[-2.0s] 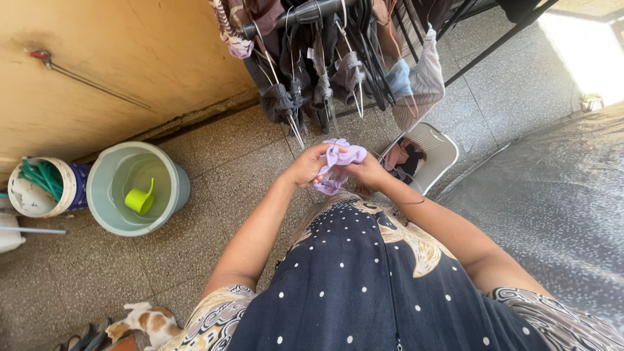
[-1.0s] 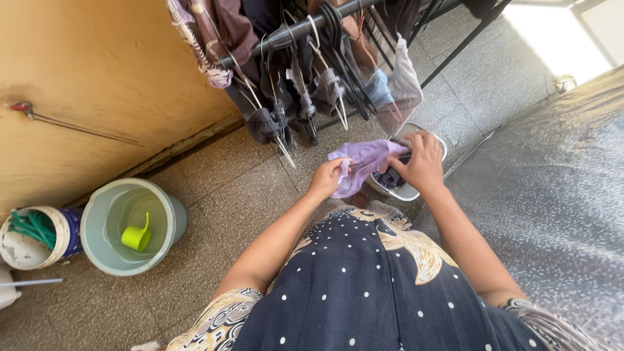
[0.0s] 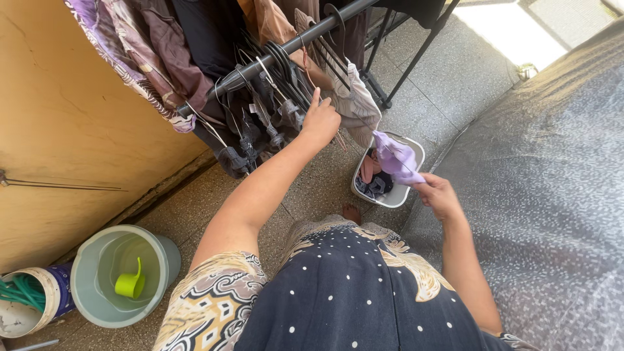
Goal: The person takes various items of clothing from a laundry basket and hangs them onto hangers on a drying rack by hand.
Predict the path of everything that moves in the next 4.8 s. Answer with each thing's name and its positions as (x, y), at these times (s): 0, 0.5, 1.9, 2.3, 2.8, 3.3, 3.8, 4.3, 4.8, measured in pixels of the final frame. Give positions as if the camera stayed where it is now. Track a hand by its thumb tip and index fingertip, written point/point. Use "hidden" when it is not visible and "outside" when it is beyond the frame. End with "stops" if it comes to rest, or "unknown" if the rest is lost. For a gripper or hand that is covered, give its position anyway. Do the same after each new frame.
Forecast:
lilac underwear on wire hanger: (397, 160) (357, 131) (314, 101) (329, 124) (323, 110) (333, 127) (324, 124) (324, 115) (307, 117)
beige striped tank top on black hanger: (359, 105) (359, 105) (359, 105) (359, 105) (350, 106) (354, 121) (353, 128) stops
left hand: (332, 121)/(330, 122) (332, 130)/(330, 132) (322, 138)/(319, 115) (330, 94)/(328, 83) (330, 108)/(313, 98) (325, 109)/(328, 102) (314, 102)/(312, 89) (314, 105)/(315, 92) (303, 115)/(289, 97)
right hand: (414, 184)/(409, 178) (374, 144)/(371, 140) (328, 103)/(334, 108) (337, 124)/(342, 129) (349, 123)/(356, 100) (358, 118)/(361, 109) (355, 122)/(360, 103) (321, 141)/(325, 136) (320, 121)/(319, 108)

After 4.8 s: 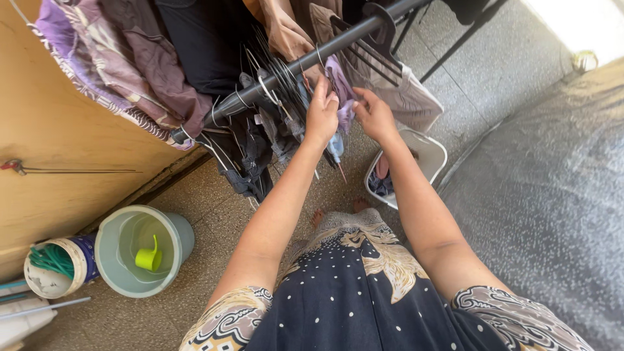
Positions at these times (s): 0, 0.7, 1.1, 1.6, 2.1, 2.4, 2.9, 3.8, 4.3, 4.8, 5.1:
lilac underwear on wire hanger: (342, 96) (241, 240) stops
gray-purple underwear with black waistband: (380, 185) (380, 185) (380, 185) (389, 205) (427, 210) (447, 222) (405, 237) (348, 202) (387, 176) (352, 198) (331, 192)
left hand: (336, 97)/(322, 73) (401, 241)/(409, 234) (386, 222)/(390, 216) (387, 211)/(394, 203) (390, 216)/(394, 211) (405, 210)/(404, 211) (380, 207)/(384, 204) (334, 203)/(338, 194) (316, 197)/(317, 177) (334, 169)/(343, 151) (344, 197)/(351, 168)
right hand: (354, 107)/(355, 89) (428, 237)/(425, 234) (412, 230)/(412, 227) (391, 214)/(395, 211) (423, 216)/(424, 213) (421, 214)/(420, 210) (419, 243)/(396, 228) (375, 182)/(372, 173) (390, 163)/(399, 157) (374, 193)/(371, 167) (343, 190)/(339, 174)

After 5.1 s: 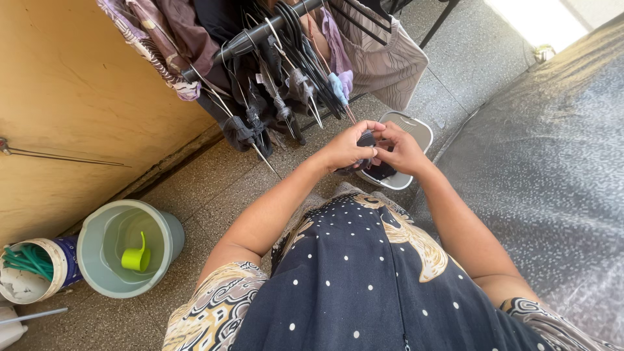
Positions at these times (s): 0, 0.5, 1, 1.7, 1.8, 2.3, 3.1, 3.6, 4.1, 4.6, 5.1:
gray-purple underwear with black waistband: (361, 151) (375, 172) (373, 191) (377, 174) (371, 178) (338, 170) (353, 179) (344, 167) (327, 147) (339, 143) (408, 166)
black plastic hanger: hidden hidden hidden hidden hidden hidden (385, 100) (458, 86) (401, 139) (370, 156) (420, 156)
left hand: (376, 151)/(380, 128) (370, 149)/(367, 143) (353, 147)/(365, 143) (339, 175)/(338, 169) (345, 168)/(347, 172) (358, 175)/(364, 170) (371, 170)/(371, 161) (352, 146)/(357, 131) (323, 138)/(334, 111) (289, 131)/(290, 109) (380, 140)/(377, 97)
right hand: (372, 149)/(368, 135) (383, 162)/(386, 164) (398, 189)/(405, 195) (397, 183)/(405, 176) (394, 190)/(393, 167) (385, 99)/(393, 95) (413, 131)/(423, 123) (446, 148)/(448, 130) (363, 143)/(364, 139) (380, 163)/(377, 157) (438, 179)/(445, 181)

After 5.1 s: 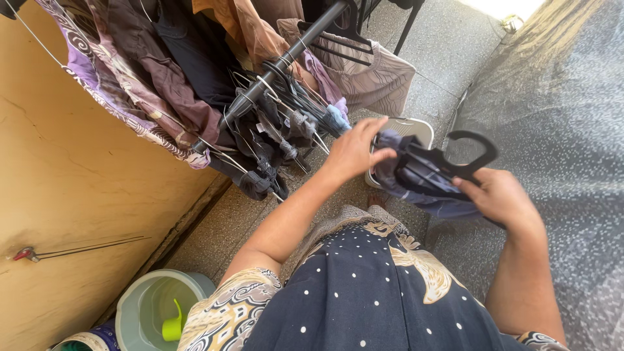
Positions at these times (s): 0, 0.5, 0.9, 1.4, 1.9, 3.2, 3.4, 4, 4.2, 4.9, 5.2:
gray-purple underwear with black waistband: (424, 180) (491, 106) (454, 112) (408, 87) (503, 90) stops
black plastic hanger: (434, 166) (504, 97) (456, 100) (410, 73) (495, 72) stops
pink underwear: (406, 189) (406, 189) (406, 189) (406, 189) (406, 189) (435, 229) (457, 230) (551, 220) (515, 211) (422, 198) (407, 202)
beige striped tank top on black hanger: (371, 78) (371, 78) (444, 116) (437, 143) (484, 121) stops
left hand: (393, 156)/(383, 118) (409, 100)/(429, 79) (433, 110)/(436, 109) (441, 112)/(444, 107) (520, 175)/(544, 166) (439, 239)/(440, 237) (449, 239)/(450, 233) (524, 224)/(522, 212) (486, 234)/(478, 226) (435, 211)/(419, 194) (446, 211)/(425, 172)
right hand: (456, 184)/(463, 186) (527, 110)/(540, 113) (486, 101)/(490, 101) (433, 80)/(439, 78) (532, 132)/(529, 129) (438, 232)/(436, 233) (463, 230)/(459, 232) outside/(618, 166) (601, 172)/(575, 162) (468, 195)/(456, 194) (438, 200)/(429, 186)

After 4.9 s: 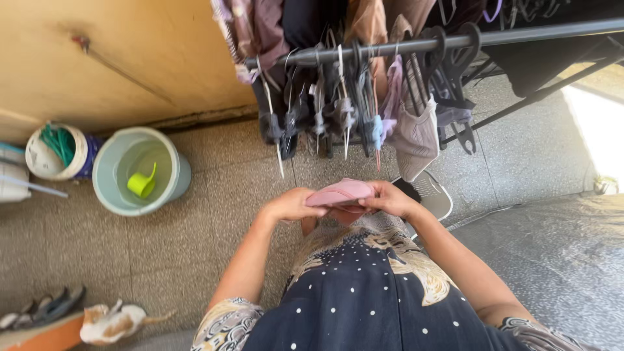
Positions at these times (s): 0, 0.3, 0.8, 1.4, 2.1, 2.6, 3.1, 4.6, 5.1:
lilac underwear on wire hanger: (393, 95) (393, 95) (393, 95) (387, 93) (385, 68) stops
pink underwear: (341, 194) (323, 195) (331, 197) (348, 201) (355, 193) (354, 193) (349, 194) (339, 200) (324, 173)
light blue underwear on pink hanger: (376, 132) (376, 132) (376, 132) (376, 132) (376, 132) (378, 111) (374, 107) (381, 109) (381, 109)
left hand: (325, 214)/(323, 193) (331, 217)/(330, 176) (336, 194)/(353, 201) (355, 206)/(367, 205) (365, 187)/(374, 195) (362, 188)/(371, 198) (359, 187)/(368, 196) (344, 215)/(342, 204) (298, 177)/(287, 173)
right hand: (361, 206)/(355, 202) (329, 205)/(326, 190) (378, 105)/(384, 107) (386, 108)/(391, 105) (392, 107)/(392, 94) (375, 97)/(380, 93) (377, 97)/(381, 100) (340, 209)/(324, 192) (350, 180)/(348, 172)

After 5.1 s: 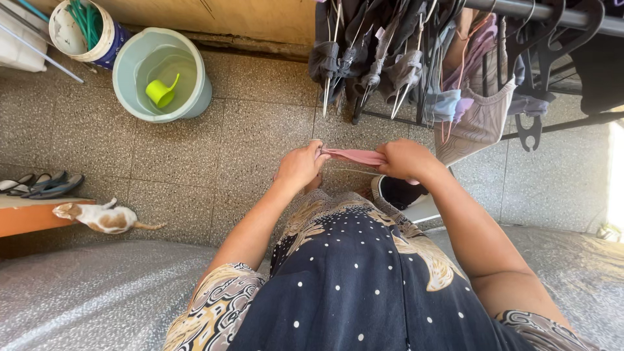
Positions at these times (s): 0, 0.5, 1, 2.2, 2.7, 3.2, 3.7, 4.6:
pink underwear: (356, 156) (314, 147) (323, 51) (307, 49) (307, 49) hidden hidden hidden
dark navy garment: (400, 192) (400, 192) (400, 192) (400, 192) (400, 192) (400, 192) (395, 198) (456, 210)
thin wire hanger: (351, 170) (324, 137) (326, 65) hidden hidden hidden hidden hidden
left hand: (328, 155)/(317, 148) (300, 129)/(308, 123) (321, 43)/(331, 37) (348, 91)/(325, 56) (404, 202)/(408, 195) (393, 208)/(399, 202) (391, 195)/(402, 182) (422, 204)/(428, 198)
right hand: (382, 169)/(382, 160) (342, 142)/(340, 120) (321, 90)/(315, 89) (359, 142)/(352, 133) (410, 214)/(409, 211) (410, 225)/(410, 225) (388, 212)/(386, 221) (446, 209)/(449, 207)

